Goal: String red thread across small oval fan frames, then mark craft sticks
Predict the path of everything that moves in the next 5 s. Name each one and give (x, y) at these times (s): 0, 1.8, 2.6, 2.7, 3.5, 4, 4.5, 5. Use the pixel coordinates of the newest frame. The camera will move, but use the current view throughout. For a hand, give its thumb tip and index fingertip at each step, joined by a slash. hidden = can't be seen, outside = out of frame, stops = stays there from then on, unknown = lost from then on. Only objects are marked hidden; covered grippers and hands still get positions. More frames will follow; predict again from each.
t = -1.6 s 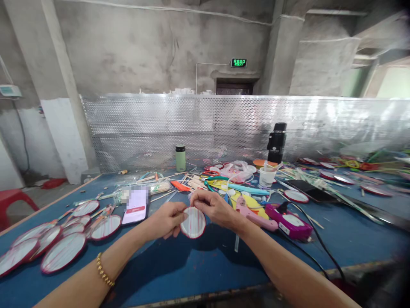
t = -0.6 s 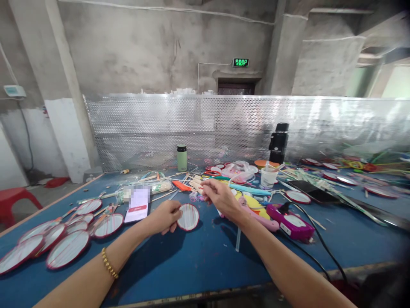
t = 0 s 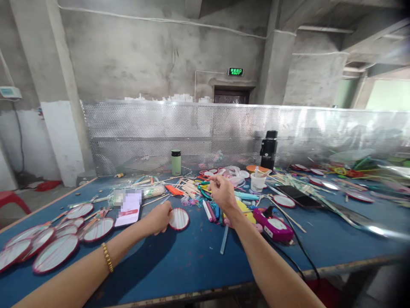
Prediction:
white and pink marker pen: (207, 210) (207, 210) (207, 210) (207, 210) (201, 207) (206, 201) (229, 176) (216, 185)
left hand: (171, 213)/(173, 214) (174, 202)/(175, 208) (188, 211)/(187, 214) (187, 210)/(186, 211) (187, 206)/(183, 212) (187, 203)/(184, 207) (188, 203)/(185, 210) (189, 200)/(185, 209)

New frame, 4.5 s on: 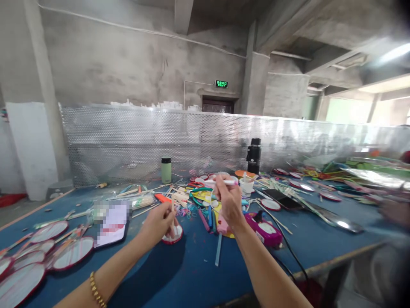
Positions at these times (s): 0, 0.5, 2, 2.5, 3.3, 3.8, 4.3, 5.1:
white and pink marker pen: (221, 182) (209, 193) (199, 202) stops
left hand: (179, 212)/(176, 220) (180, 209)/(176, 220) (187, 214)/(183, 225) stops
right hand: (215, 177)/(213, 184) (200, 187)/(200, 195) (192, 198)/(189, 202) stops

